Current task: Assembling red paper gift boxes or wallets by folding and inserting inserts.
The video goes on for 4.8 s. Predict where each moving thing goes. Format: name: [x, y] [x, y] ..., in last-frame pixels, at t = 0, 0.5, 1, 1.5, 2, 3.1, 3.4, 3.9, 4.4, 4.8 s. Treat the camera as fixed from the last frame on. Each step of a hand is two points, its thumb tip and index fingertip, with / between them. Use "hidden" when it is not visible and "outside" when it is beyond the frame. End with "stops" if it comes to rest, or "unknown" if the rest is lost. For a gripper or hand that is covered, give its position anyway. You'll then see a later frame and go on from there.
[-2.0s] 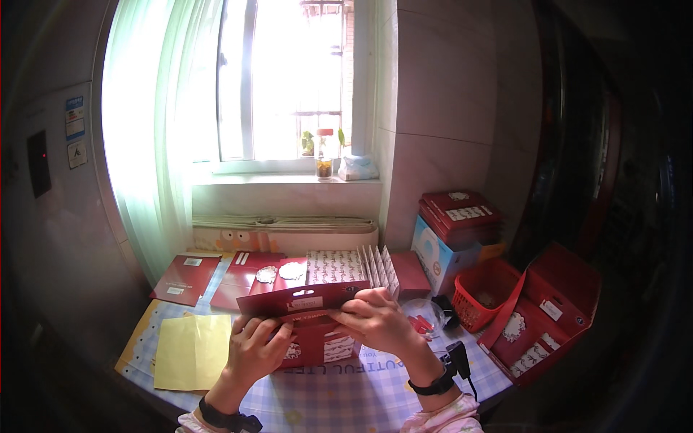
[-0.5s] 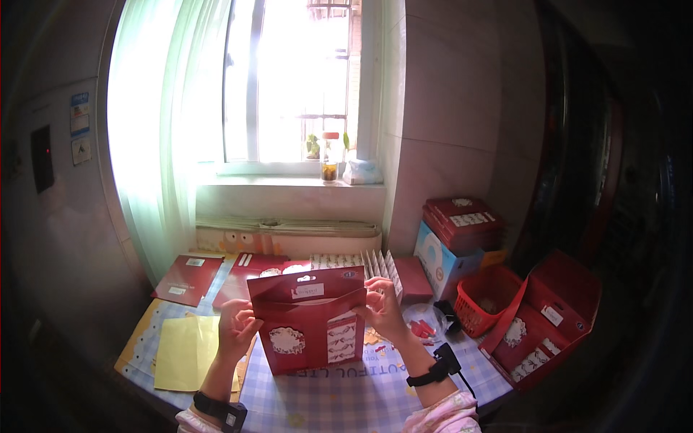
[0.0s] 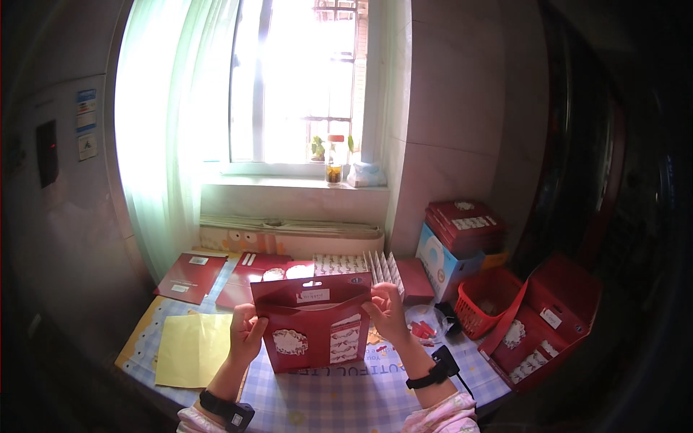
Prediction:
red paper money wallet box: [314, 325] [319, 396] outside outside outside outside outside outside [324, 385] [325, 386]
left hand: [265, 320]/[257, 308] [258, 382]/[246, 372] outside outside outside outside outside outside [282, 385]/[264, 366] [290, 388]/[260, 360]
right hand: [361, 305]/[365, 297] [374, 374]/[374, 359] outside outside outside outside outside outside [366, 392]/[376, 371] [357, 383]/[379, 362]

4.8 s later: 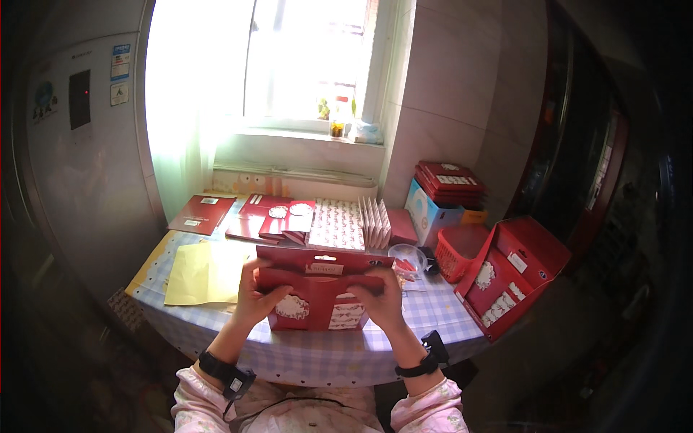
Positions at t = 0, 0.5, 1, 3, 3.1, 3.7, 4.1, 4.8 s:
red paper money wallet box: [321, 290] [324, 341] [326, 349] [321, 293] [317, 281] [321, 303] stops
left hand: [291, 290]/[269, 260] [290, 357]/[283, 313] [290, 359]/[293, 334] [299, 302]/[292, 279] [298, 277]/[296, 262] [298, 287]/[281, 266] unknown
right hand: [347, 293]/[366, 274] [351, 358]/[395, 310] [363, 370]/[359, 339] [333, 309]/[340, 290] [330, 297]/[337, 273] [310, 303]/[316, 285] [312, 304]/[318, 282] [331, 280]/[331, 274]

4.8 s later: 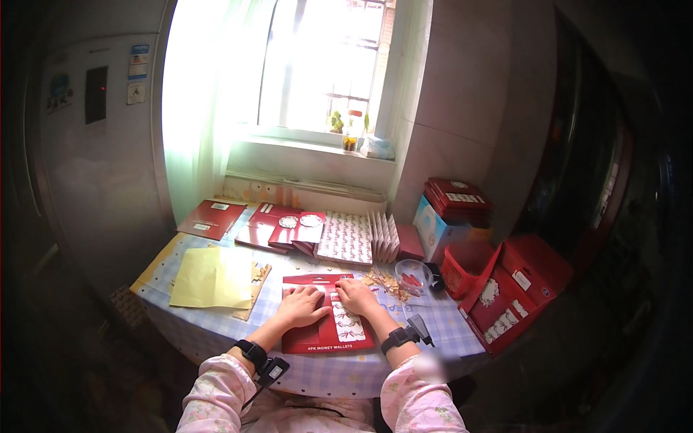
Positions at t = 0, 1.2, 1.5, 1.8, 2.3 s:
left hand: [329, 310]/[320, 294] [314, 294]/[307, 285] stops
right hand: [336, 290]/[337, 284] [327, 289]/[332, 284] [323, 291]/[329, 283] [321, 297]/[326, 280] [321, 299]/[326, 283]

